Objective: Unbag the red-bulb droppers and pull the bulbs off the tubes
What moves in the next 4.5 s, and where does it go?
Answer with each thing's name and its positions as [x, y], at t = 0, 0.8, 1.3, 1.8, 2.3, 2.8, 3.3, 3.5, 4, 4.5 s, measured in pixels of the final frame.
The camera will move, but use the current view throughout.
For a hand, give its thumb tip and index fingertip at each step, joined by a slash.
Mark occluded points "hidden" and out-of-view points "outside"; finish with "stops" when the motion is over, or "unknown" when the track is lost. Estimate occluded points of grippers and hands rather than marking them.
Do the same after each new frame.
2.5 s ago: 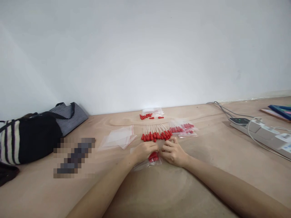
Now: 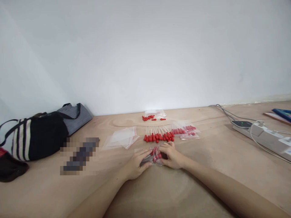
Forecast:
bunch of red-bulb droppers: [155, 157] [159, 157] [167, 155] [177, 136] [168, 134] stops
bunch of red-bulb droppers: hidden hidden [149, 154] [145, 153] [145, 153] [145, 154] [152, 156] [152, 157] [154, 157] [163, 159]
left hand: [151, 164]/[155, 151] [151, 164]/[154, 151] [148, 163]/[151, 150] [144, 162]/[148, 149] [144, 162]/[148, 149] [144, 162]/[148, 150] [151, 165]/[154, 150] [152, 167]/[156, 150] stops
right hand: [159, 162]/[159, 158] [161, 161]/[162, 157] [167, 162]/[168, 156] [177, 137]/[181, 143] [167, 133]/[168, 137] [167, 131]/[170, 131] [165, 156]/[163, 156] [161, 158]/[160, 155] [160, 161]/[160, 156] [168, 163]/[166, 160]

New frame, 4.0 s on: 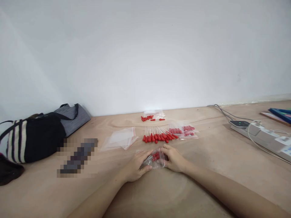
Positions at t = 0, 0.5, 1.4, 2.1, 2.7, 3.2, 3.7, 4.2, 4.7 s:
clear zip bag: [151, 160] [151, 162] [145, 161] [122, 139] [118, 140] stops
clear zip bag: [176, 129] [176, 129] [176, 129] [176, 129] [176, 129] [178, 127] [180, 125] hidden [151, 169]
bunch of red-bulb droppers: [153, 158] [162, 160] [170, 134] [173, 134] stops
left hand: [151, 167]/[154, 151] [151, 168]/[154, 153] [139, 155]/[139, 149] [116, 136]/[116, 136] [132, 140]/[131, 135] [149, 145]/[150, 136] [159, 145]/[160, 136] [150, 144]/[152, 137] [152, 160]/[154, 150]
right hand: [159, 161]/[159, 156] [166, 164]/[165, 161] [170, 131]/[171, 133] [180, 129]/[186, 129] [182, 129]/[185, 129] unknown

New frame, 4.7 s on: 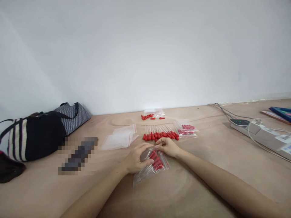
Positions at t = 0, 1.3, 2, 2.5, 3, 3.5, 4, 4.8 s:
bunch of red-bulb droppers: hidden hidden hidden hidden hidden hidden [153, 161] [163, 154]
left hand: [151, 158]/[154, 149] [157, 152]/[158, 156] [157, 151]/[159, 153] [157, 151]/[160, 157] unknown
right hand: [154, 149]/[158, 146] [163, 157]/[160, 159] [165, 155]/[164, 159] [163, 155]/[163, 159] [164, 156]/[167, 161] [165, 157]/[162, 163] [159, 169]/[154, 158] [168, 156]/[165, 154]

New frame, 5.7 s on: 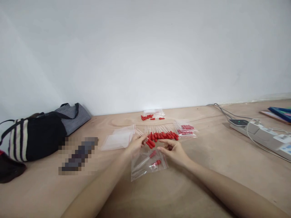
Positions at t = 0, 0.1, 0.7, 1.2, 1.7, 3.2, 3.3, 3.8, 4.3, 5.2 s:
clear zip bag: [148, 164] [148, 164] [148, 164] [150, 162] [150, 161] [148, 162] [148, 162] [148, 161] [151, 169] [119, 137]
bunch of red-bulb droppers: [146, 139] [138, 137] [140, 134] stops
pair of red-bulb droppers: [150, 163] [150, 163] [150, 163] [151, 161] [152, 161] [141, 135] [138, 135] stops
left hand: [149, 133]/[148, 140] [146, 133]/[142, 138] [143, 129]/[140, 130] [149, 173]/[150, 152] [151, 171]/[152, 151] [148, 130]/[146, 134] [146, 128]/[145, 130] [146, 130]/[143, 130] [151, 165]/[147, 159] [129, 136]/[128, 131]
right hand: [158, 149]/[157, 142] [161, 146]/[160, 143] [162, 154]/[161, 154] [159, 159]/[155, 154] [158, 166]/[157, 159] [161, 150]/[160, 148] [163, 148]/[162, 147] [164, 151]/[165, 156] [162, 160]/[164, 161] [169, 142]/[169, 145]

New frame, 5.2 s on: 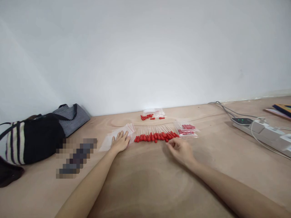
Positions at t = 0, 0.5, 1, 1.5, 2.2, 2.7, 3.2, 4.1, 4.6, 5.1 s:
clear zip bag: [187, 127] [186, 127] [187, 123] [161, 173] [146, 168] [145, 171] [145, 173] [147, 171] [147, 169] [149, 170]
left hand: [129, 136]/[127, 132] [141, 157]/[144, 155] [140, 151]/[143, 149] [154, 177]/[151, 150] [148, 155]/[152, 151] [157, 159]/[159, 151] [156, 158]/[164, 153] [157, 154]/[158, 158] [157, 153]/[159, 159] [154, 152]/[158, 158]
right hand: [170, 143]/[170, 145] [190, 131]/[186, 129] [195, 123]/[194, 124] [165, 154]/[165, 155] [161, 166]/[161, 163] [157, 165]/[157, 161] [159, 163]/[162, 155] [162, 161]/[157, 163] [164, 157]/[165, 163] [166, 157]/[168, 163]

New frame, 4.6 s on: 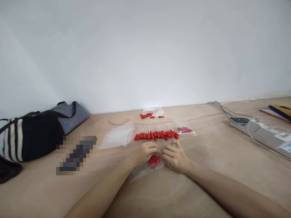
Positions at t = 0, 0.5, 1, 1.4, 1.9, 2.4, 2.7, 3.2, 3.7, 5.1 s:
clear zip bag: [147, 166] [149, 167] [150, 166] [151, 161] [149, 161] [151, 162] [152, 161] [151, 161] stops
bunch of red-bulb droppers: hidden hidden hidden hidden [153, 160] [157, 162] [162, 157] [186, 123] [177, 131] [177, 132]
left hand: [156, 151]/[158, 156] [154, 150]/[157, 155] [150, 180]/[149, 151] [152, 170]/[152, 148] [153, 171]/[154, 149] [153, 173]/[155, 151] [154, 173]/[155, 153] [153, 172]/[155, 153] [153, 172]/[155, 153] [151, 167]/[152, 148]
right hand: [163, 155]/[164, 160] [165, 154]/[167, 160] [165, 161]/[157, 159] [162, 170]/[158, 161] [162, 169]/[161, 161] [163, 171]/[163, 165] [170, 160]/[167, 156] [189, 127]/[191, 124] [174, 132]/[176, 131] [159, 164]/[156, 157]

